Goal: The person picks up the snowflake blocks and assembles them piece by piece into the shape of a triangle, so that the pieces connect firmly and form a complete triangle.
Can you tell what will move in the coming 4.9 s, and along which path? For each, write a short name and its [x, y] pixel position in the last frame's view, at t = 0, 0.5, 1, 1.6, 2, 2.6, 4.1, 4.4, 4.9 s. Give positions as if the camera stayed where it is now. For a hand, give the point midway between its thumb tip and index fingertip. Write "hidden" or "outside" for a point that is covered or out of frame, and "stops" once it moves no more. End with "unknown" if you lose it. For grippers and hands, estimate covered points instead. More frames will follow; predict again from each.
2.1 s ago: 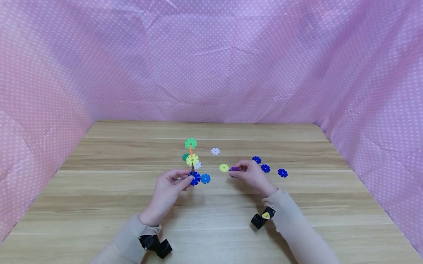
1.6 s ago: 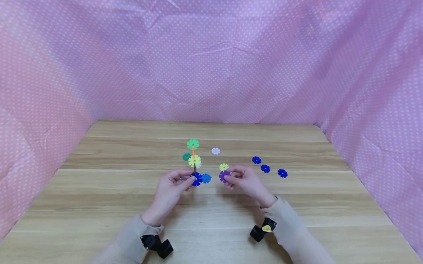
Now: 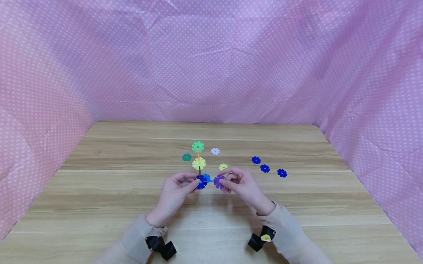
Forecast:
multicolored snowflake block assembly: [199, 164] [201, 164] [201, 166] [199, 165] [194, 163] [187, 161] stops
purple snowflake block: [219, 181] [220, 183] [220, 183] [217, 183] [214, 179] [207, 176] stops
left hand: [196, 180] [198, 182] [199, 184] [196, 182] [191, 180] [184, 177] stops
right hand: [218, 180] [218, 182] [218, 183] [214, 183] [218, 174] [227, 163] [222, 173] stops

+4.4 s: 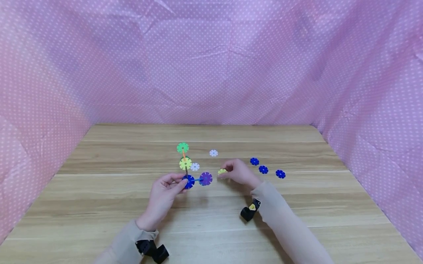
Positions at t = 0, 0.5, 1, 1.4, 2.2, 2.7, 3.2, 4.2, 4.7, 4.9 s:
multicolored snowflake block assembly: [186, 164] [186, 163] [188, 165] [188, 165] [192, 168] [191, 170] [190, 172] [187, 168] [168, 165] [158, 165]
purple snowflake block: [206, 178] [206, 178] [208, 179] [209, 180] [212, 182] [210, 183] [209, 184] [205, 184] [188, 179] [179, 178]
yellow snowflake block: [222, 172] [221, 174] [219, 178] [220, 178] [221, 179] [220, 180] [219, 181] [215, 182] [197, 177] [189, 175]
left hand: [184, 181] [183, 180] [185, 181] [186, 182] [189, 185] [190, 188] [188, 188] [185, 184] [165, 181] [156, 180]
right hand: [217, 177] [219, 177] [218, 180] [220, 180] [221, 182] [220, 183] [219, 184] [214, 185] [208, 177] [203, 177]

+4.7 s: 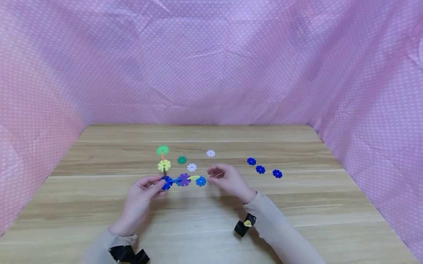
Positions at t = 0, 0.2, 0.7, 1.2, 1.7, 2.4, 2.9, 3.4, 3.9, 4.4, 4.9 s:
multicolored snowflake block assembly: [164, 166] [154, 165] [147, 164] [148, 164] [152, 165] [171, 164] [177, 165] [178, 165] [181, 167] [182, 168] [182, 165]
purple snowflake block: [184, 180] [176, 178] [169, 176] [169, 176] [173, 177] [192, 178] [197, 179] [199, 179] stops
yellow snowflake block: [194, 177] [186, 175] [179, 173] [179, 173] [183, 174] [202, 175] [207, 176] [209, 176] [210, 179] stops
light blue snowflake block: [201, 181] [201, 181] [201, 180] [203, 181] [208, 181] [214, 177] [218, 175] [218, 175] [219, 178] [218, 180] [216, 181]
left hand: [161, 181] [152, 181] [145, 179] [145, 179] [149, 179] [168, 180] [175, 181] [177, 182] [180, 185] [181, 186] [178, 181]
right hand: [205, 177] [200, 178] [194, 183] [196, 187] [202, 188] [211, 175] [215, 173] [216, 174] [217, 177] stops

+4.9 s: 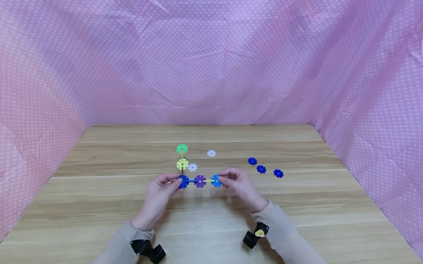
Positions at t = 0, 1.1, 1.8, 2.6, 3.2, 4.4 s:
multicolored snowflake block assembly: [182, 164] [180, 165] [177, 165] [174, 167] stops
purple snowflake block: [200, 181] [197, 181] [194, 182] [193, 183] stops
left hand: [178, 180] [185, 171] [185, 174] [182, 175] stops
right hand: [216, 179] [213, 178] [233, 171] [279, 168] [279, 177] [269, 178]

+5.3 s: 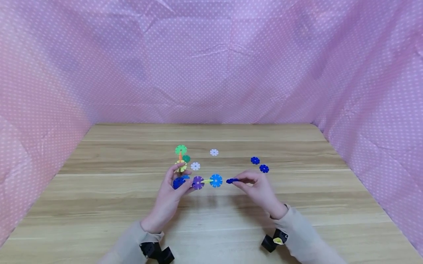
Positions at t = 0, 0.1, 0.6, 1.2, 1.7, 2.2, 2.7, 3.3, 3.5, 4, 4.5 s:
multicolored snowflake block assembly: [181, 166] [181, 167] [182, 166] [183, 167] [183, 167] [186, 168] [186, 170] [189, 173] [188, 171] [184, 164] [186, 163]
purple snowflake block: [198, 183] [198, 183] [199, 183] [199, 184] [200, 183] [200, 186] [200, 187] [203, 190] [202, 189] [201, 183] [204, 181]
left hand: [185, 174] [185, 174] [186, 173] [191, 177] [192, 177] [194, 178] [194, 180] [197, 183] [196, 181] [194, 177] [180, 165]

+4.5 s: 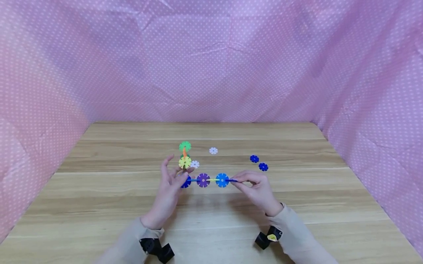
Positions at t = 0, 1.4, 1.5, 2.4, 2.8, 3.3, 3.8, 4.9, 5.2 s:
multicolored snowflake block assembly: [185, 162] [197, 189] [197, 189] [197, 190] [196, 189] [199, 190] [200, 191] stops
purple snowflake block: [204, 180] [218, 197] [218, 199] [217, 200] [217, 200] [218, 201] [219, 205] [221, 210] [221, 210]
yellow snowflake block: [213, 180] [226, 195] [225, 195] [225, 197] [225, 197] [226, 199] [227, 203] [229, 209] [229, 210]
light blue snowflake block: [222, 180] [233, 192] [232, 192] [232, 195] [231, 195] [232, 196] [235, 201] [237, 209] [237, 209]
dark blue snowflake block: [231, 180] [240, 189] [239, 190] [239, 193] [239, 192] [240, 194] [242, 200] [244, 209] [245, 209]
dark blue snowflake block: [263, 166] [263, 166] [263, 166] [263, 165] [262, 167] [232, 169] [212, 173] stops
left hand: [179, 164] [187, 177] [187, 177] [188, 177] [187, 175] [190, 174] [195, 173] [198, 174] [198, 174]
right hand: [231, 186] [250, 181] [257, 172] [261, 168] [260, 169] [233, 171] [213, 176] [208, 176] [210, 175]

